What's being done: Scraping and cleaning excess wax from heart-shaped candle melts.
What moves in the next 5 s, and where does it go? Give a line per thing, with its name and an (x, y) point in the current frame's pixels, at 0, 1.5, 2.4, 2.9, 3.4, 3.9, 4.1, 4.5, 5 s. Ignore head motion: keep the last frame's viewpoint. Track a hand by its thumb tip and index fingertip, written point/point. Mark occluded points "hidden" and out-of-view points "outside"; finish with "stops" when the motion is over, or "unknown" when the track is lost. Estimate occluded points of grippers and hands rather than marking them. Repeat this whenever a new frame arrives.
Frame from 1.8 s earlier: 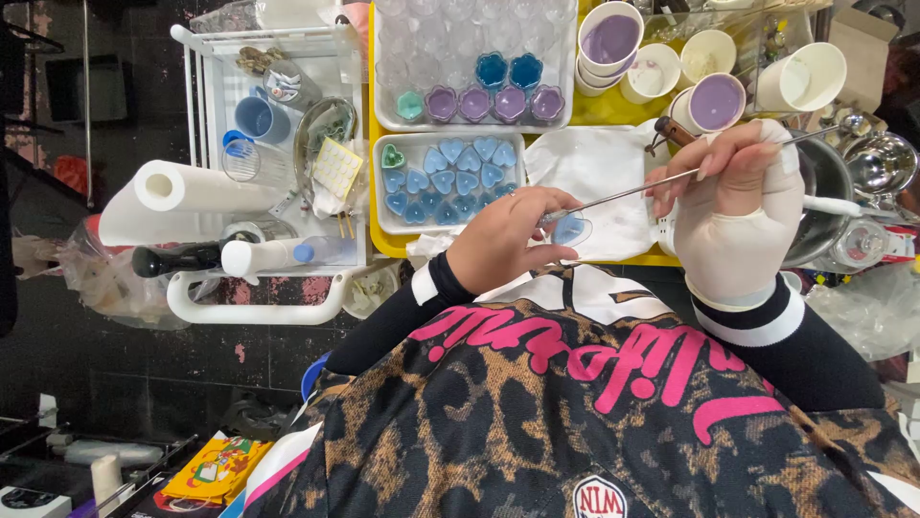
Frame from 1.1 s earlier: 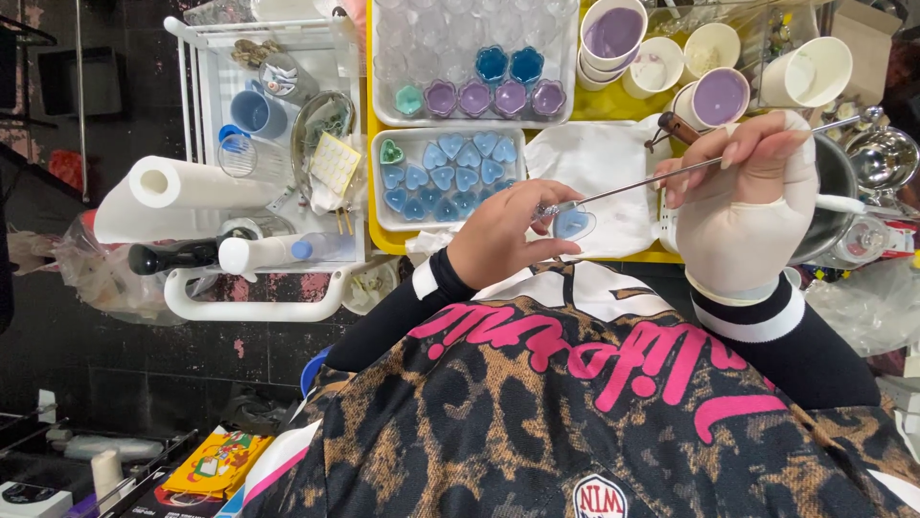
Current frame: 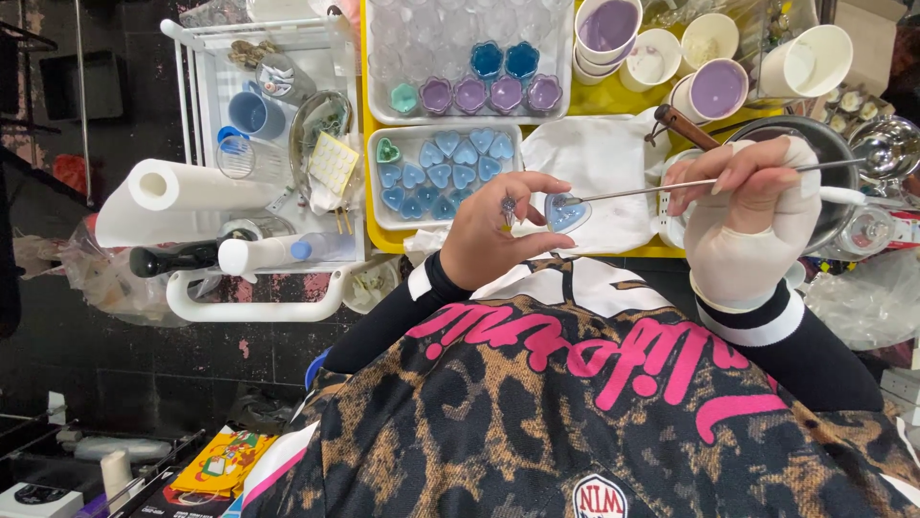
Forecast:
long thin metal stirring spoon: (710, 181) (708, 191) (722, 221) (720, 221) (712, 234) (711, 208) (710, 216) (707, 212) (711, 202)
light blue heart candle in clear cup: (566, 211) (565, 210) (561, 205) (557, 203) (551, 197) stops
left hand: (567, 242)/(520, 210) (565, 239)/(521, 210) (566, 235)/(520, 207) (560, 233)/(506, 207) (552, 222)/(503, 211) stops
right hand: (788, 180)/(729, 191) (773, 200)/(721, 199) (770, 257)/(724, 223) (794, 248)/(750, 223) (767, 272)/(733, 240) (796, 216)/(736, 222) (797, 225)/(741, 223) (793, 228)/(736, 224) (782, 218)/(728, 215)

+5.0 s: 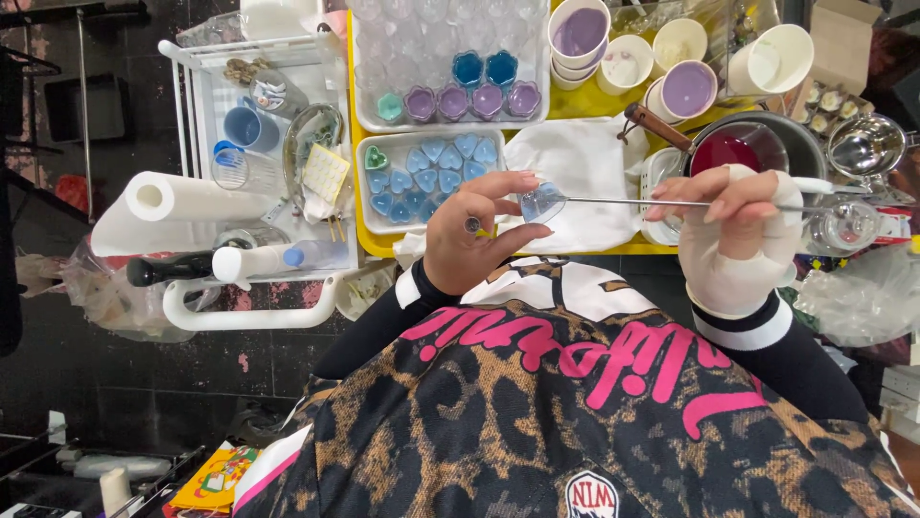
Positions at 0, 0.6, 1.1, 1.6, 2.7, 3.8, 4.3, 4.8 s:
long thin metal stirring spoon: (697, 204) (695, 208) (685, 200) (684, 201) (698, 210) (681, 204) (665, 206) (666, 207)
light blue heart candle in clear cup: (540, 203) (540, 205) (538, 207) (539, 205) (545, 201) (522, 207) stops
left hand: (542, 229)/(495, 216) (544, 231)/(492, 221) (543, 236)/(492, 224) (543, 235)/(490, 225) (553, 229)/(501, 218) (522, 226)/(487, 207) (501, 211)/(484, 200) (501, 208)/(485, 200)
right hand: (766, 218)/(714, 217) (764, 222)/(716, 221) (767, 200)/(718, 213) (764, 202)/(714, 217) (767, 222)/(718, 226) (768, 200)/(715, 217) (745, 203)/(698, 221) (738, 207)/(697, 221)

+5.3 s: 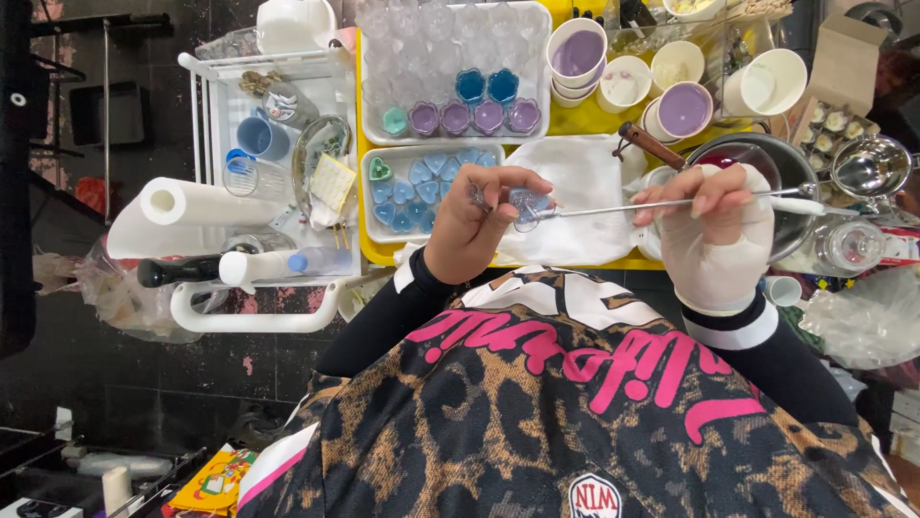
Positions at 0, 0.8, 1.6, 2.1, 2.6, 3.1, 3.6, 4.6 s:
long thin metal stirring spoon: (671, 203) (658, 204) (651, 202) (647, 204) (643, 206) (651, 208) stops
left hand: (515, 206)/(497, 198) (522, 207)/(500, 198) (525, 208)/(504, 199) (521, 208)/(515, 183) (522, 193)/(507, 186) (523, 187)/(508, 181) (528, 185)/(515, 185) (538, 196)/(521, 186)
right hand: (745, 198)/(700, 217) (733, 189)/(696, 214) (723, 184)/(685, 208) (719, 185)/(683, 209) (714, 194)/(675, 215) (723, 203)/(683, 219) (732, 200)/(688, 220) (725, 196)/(687, 217)

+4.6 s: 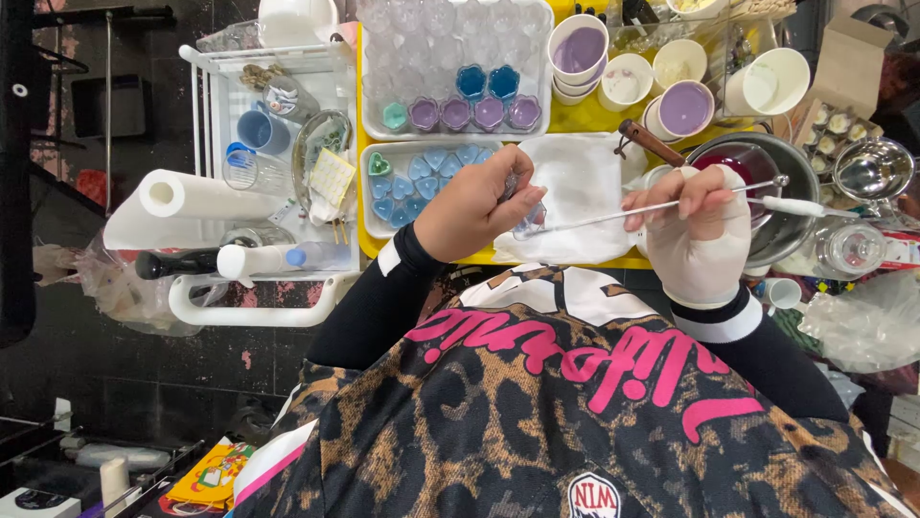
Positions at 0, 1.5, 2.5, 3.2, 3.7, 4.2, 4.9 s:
right hand: (727, 196)/(688, 217) (728, 200)/(686, 220) (737, 191)/(698, 211) (728, 189)/(689, 211) (723, 187)/(687, 210) (707, 177)/(671, 201) (733, 176)/(696, 203)

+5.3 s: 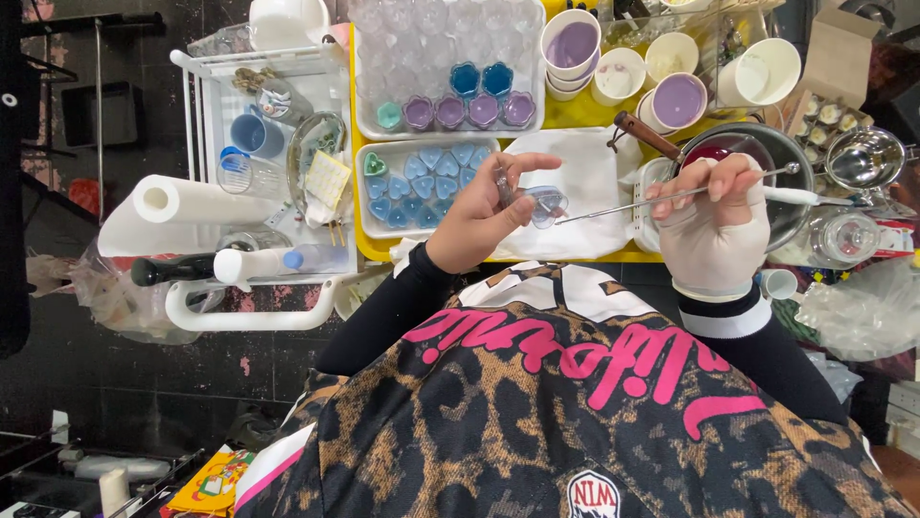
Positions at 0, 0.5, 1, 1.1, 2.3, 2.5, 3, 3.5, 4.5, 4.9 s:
long thin metal stirring spoon: (676, 194) (685, 190) (671, 186) (670, 184) (669, 185) (665, 185) (663, 184) (662, 181) (650, 175) (625, 172)
light blue heart candle in clear cup: (543, 206) (547, 197) (535, 205) (530, 206) (528, 203) (527, 203) (527, 207) (521, 202) (510, 200) (493, 194)
left hand: (531, 199)/(513, 189) (540, 216)/(518, 191) (525, 232)/(497, 196) (523, 234)/(494, 198) (529, 232)/(497, 203) (529, 230)/(496, 202) (527, 234)/(491, 209) (525, 232)/(490, 204) (500, 213)/(478, 199) (490, 213)/(462, 195)
right hand: (755, 176)/(715, 208) (767, 171)/(724, 206) (754, 167)/(712, 199) (753, 163)/(710, 196) (748, 170)/(707, 202) (743, 167)/(704, 195) (736, 167)/(693, 192) (736, 162)/(697, 195) (714, 157)/(677, 185) (690, 148)/(657, 175)

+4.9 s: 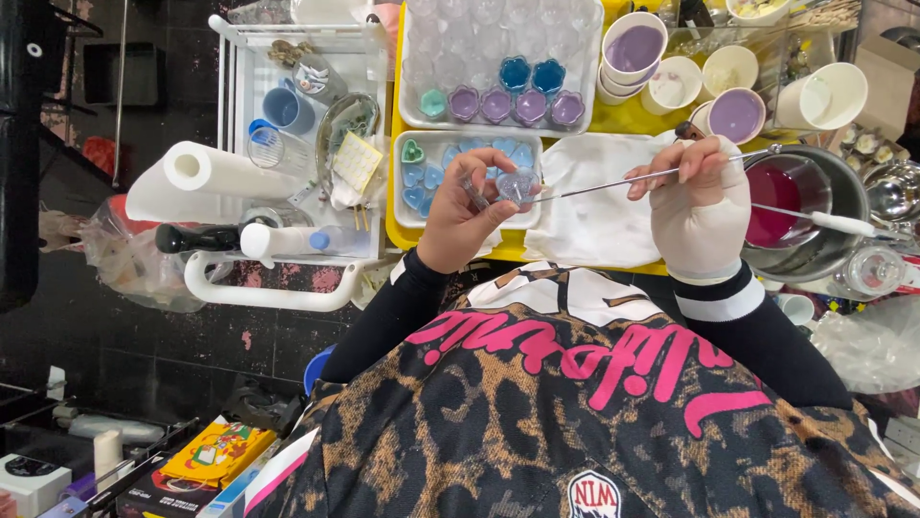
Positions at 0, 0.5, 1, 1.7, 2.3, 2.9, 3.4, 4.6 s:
long thin metal stirring spoon: (655, 176) (688, 180) (603, 158) (574, 154) (566, 147) (613, 138) (608, 162) (595, 167)
light blue heart candle in clear cup: (517, 187) (528, 183) (560, 196) hidden hidden (454, 165) (439, 158) (445, 157)
left hand: (512, 207)/(486, 186) (527, 205)/(502, 197) (561, 213)/(542, 204) (585, 221)/(588, 178) (575, 214)/(574, 176) (466, 180)/(451, 148) (450, 172)/(442, 141) (450, 171)/(454, 136)
right hand: (727, 156)/(688, 181) (771, 199)/(714, 193) (559, 223)/(614, 202) (552, 213)/(579, 203) (558, 203)/(562, 171) (582, 198)/(613, 178) (581, 216)/(606, 201) (573, 221)/(596, 206)

